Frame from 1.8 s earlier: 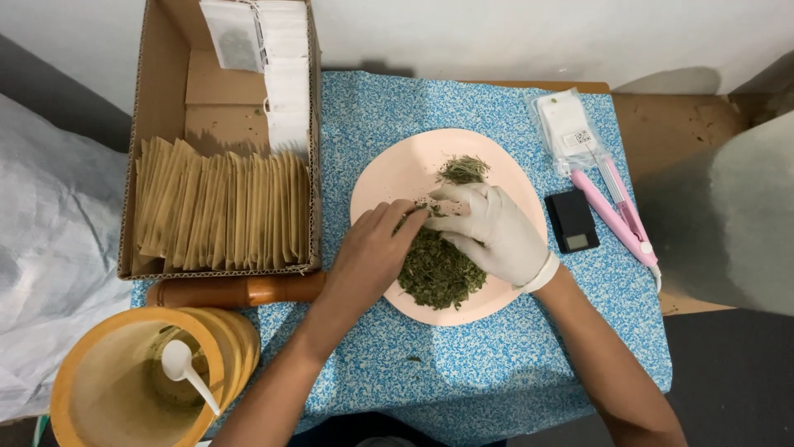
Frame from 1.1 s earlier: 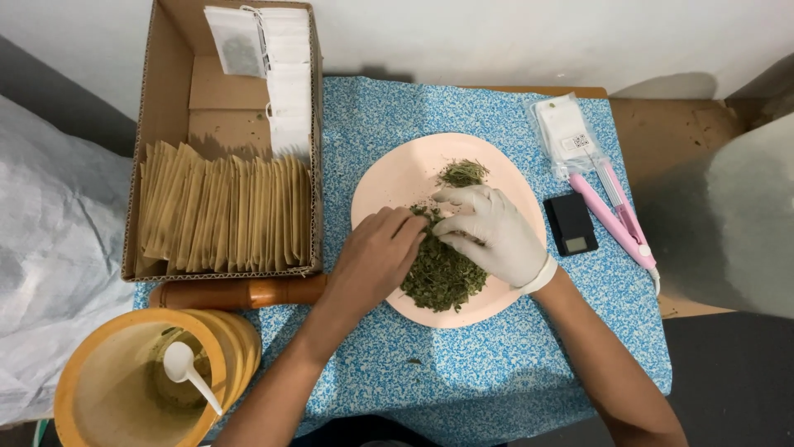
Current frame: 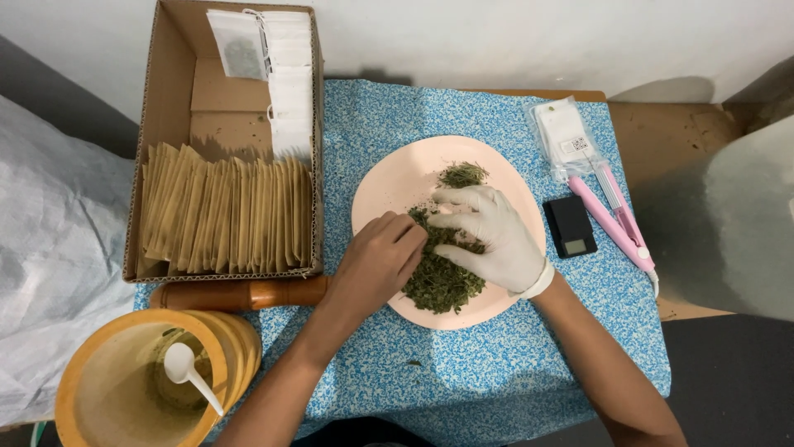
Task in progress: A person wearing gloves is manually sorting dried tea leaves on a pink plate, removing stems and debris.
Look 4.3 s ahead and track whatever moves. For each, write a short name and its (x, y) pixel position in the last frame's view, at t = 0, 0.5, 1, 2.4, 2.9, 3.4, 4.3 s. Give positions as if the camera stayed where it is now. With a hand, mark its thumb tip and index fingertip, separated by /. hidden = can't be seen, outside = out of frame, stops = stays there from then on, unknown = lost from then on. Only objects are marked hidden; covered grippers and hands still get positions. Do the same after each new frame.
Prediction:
right hand: (432, 245)/(428, 223) (434, 240)/(429, 232) (437, 232)/(432, 225) (485, 190)/(485, 188) (495, 185)/(494, 179) (431, 240)/(430, 223) (428, 243)/(429, 235)

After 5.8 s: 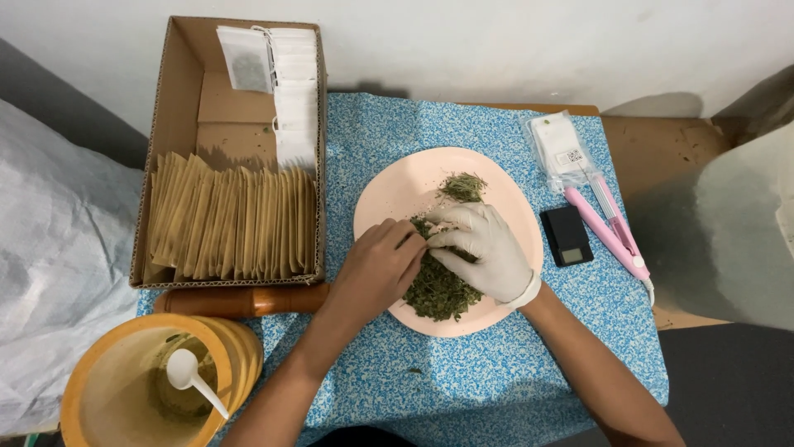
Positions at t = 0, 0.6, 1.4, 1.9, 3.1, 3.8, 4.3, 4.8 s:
left hand: (419, 250)/(420, 252) (418, 248)/(418, 252) (427, 251)/(428, 248) (432, 261)/(434, 255) (412, 248)/(416, 242) (412, 249)/(416, 244) (415, 251)/(419, 246) (423, 255)/(424, 252)
right hand: (428, 251)/(426, 243) (428, 249)/(428, 240) (479, 191)/(477, 193) (489, 190)/(486, 184) (428, 252)/(417, 228) (430, 253)/(425, 241) stops

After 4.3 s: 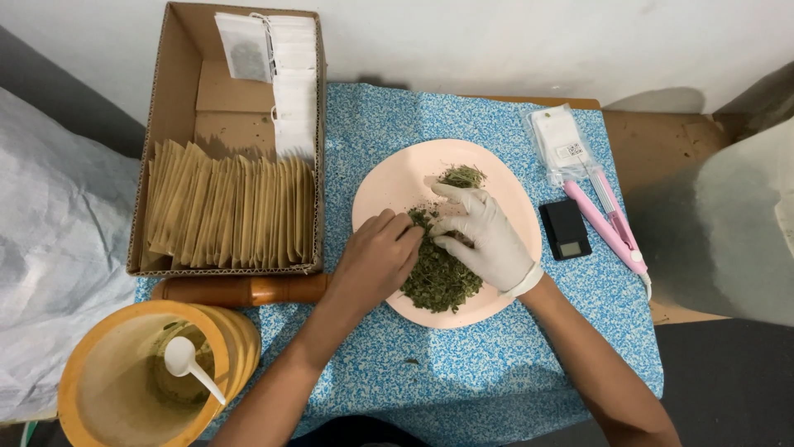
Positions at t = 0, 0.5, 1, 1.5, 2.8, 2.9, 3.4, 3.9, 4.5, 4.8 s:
left hand: (415, 242)/(418, 237) (423, 245)/(423, 242) (418, 240)/(417, 244) (420, 234)/(421, 239) (419, 236)/(419, 241) (417, 234)/(418, 239) (421, 235)/(421, 240) (430, 242)/(430, 248) (426, 240)/(425, 245) (425, 239)/(425, 244)
right hand: (430, 239)/(429, 233) (430, 238)/(427, 230) (431, 240)/(431, 232) (434, 241)/(433, 236) (442, 229)/(437, 226) (444, 231)/(440, 226) (436, 246)/(436, 238) (432, 248)/(435, 240) (433, 248)/(434, 240) (442, 239)/(435, 225)

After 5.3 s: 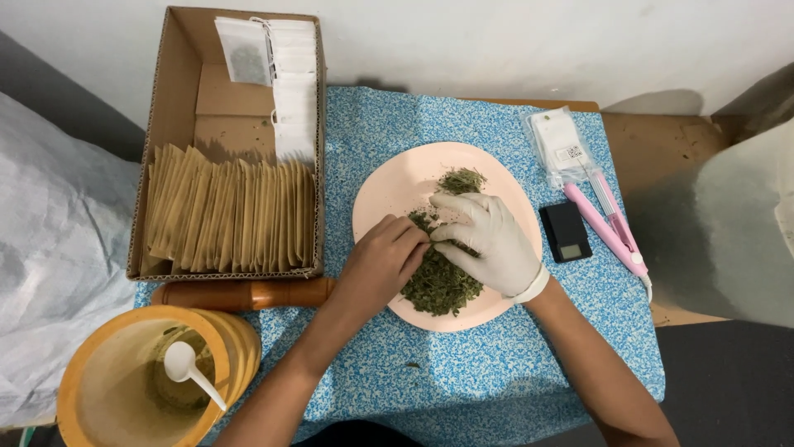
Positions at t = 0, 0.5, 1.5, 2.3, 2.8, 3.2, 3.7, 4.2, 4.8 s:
left hand: (425, 244)/(426, 248) (424, 244)/(424, 248) (425, 242)/(424, 247) (422, 237)/(420, 240) (426, 244)/(425, 247) (424, 245)/(422, 247) (409, 238)/(408, 244) (408, 234)/(399, 237) (425, 236)/(419, 247)
right hand: (434, 246)/(431, 237) (438, 242)/(433, 236) (431, 249)/(432, 241) (444, 239)/(434, 230) (436, 244)/(432, 239) (438, 241)/(436, 238) (461, 203)/(456, 200) (482, 187)/(479, 185) (441, 241)/(434, 227)

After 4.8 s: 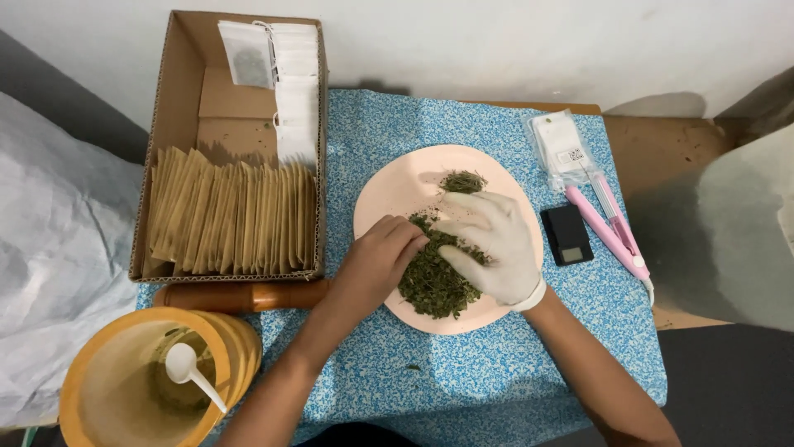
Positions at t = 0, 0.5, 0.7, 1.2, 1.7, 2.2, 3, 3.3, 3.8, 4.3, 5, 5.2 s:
thin green tea stem: hidden hidden hidden hidden hidden hidden hidden (435, 245) (434, 238) (439, 235) (471, 182) hidden
left hand: (427, 238)/(420, 249) (432, 246)/(428, 255) (430, 242)/(426, 252) (424, 235)/(415, 247) (427, 238)/(417, 252) (434, 244)/(422, 256) (437, 244)/(423, 259) (433, 245)/(427, 253) (427, 243)/(427, 246) (424, 240)/(425, 244) (413, 240)/(409, 239) (411, 238)/(404, 239)
right hand: (442, 243)/(436, 230) (433, 251)/(431, 239) (434, 247)/(431, 240) (437, 247)/(435, 241) (429, 260)/(432, 244) (431, 255)/(428, 248) (430, 256)/(428, 243) (431, 250)/(432, 243) (440, 243)/(436, 238) (439, 234)/(435, 228) (475, 186)/(481, 188) (474, 183)/(478, 182)

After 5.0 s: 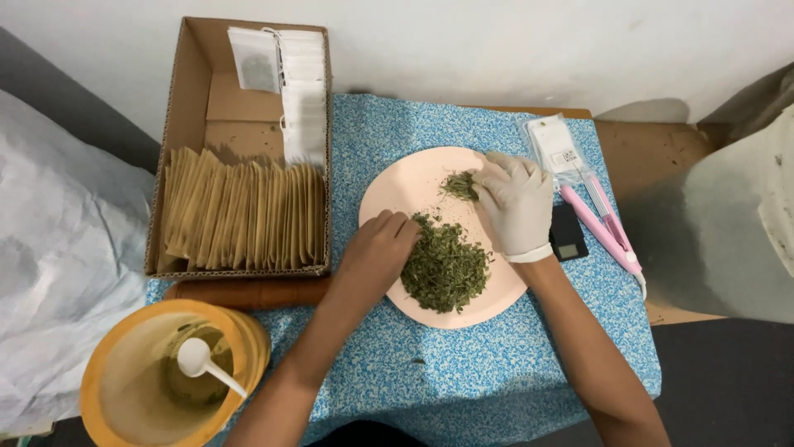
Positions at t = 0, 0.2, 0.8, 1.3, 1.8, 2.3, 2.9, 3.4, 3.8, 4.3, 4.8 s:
thin green tea stem: hidden hidden hidden hidden hidden hidden (438, 262) (434, 242) (446, 236) (476, 193) (479, 191)
left hand: (417, 237)/(413, 236) (414, 235)/(409, 236) (413, 235)/(408, 238) (414, 252)/(408, 251) (427, 284)/(429, 280) (426, 280)/(430, 280) (425, 272)/(423, 264) (419, 248)/(417, 246) (420, 245)/(418, 241) (429, 248)/(431, 224) (427, 250)/(431, 219)
right hand: (475, 185)/(481, 187) (474, 182)/(477, 181) (486, 199)/(483, 190) (453, 233)/(448, 231) (452, 282)/(465, 282) (456, 256)/(481, 271) (439, 271)/(441, 263) (438, 246)/(440, 239) (442, 239)/(442, 232) (481, 196)/(483, 193) (487, 190)/(488, 186)

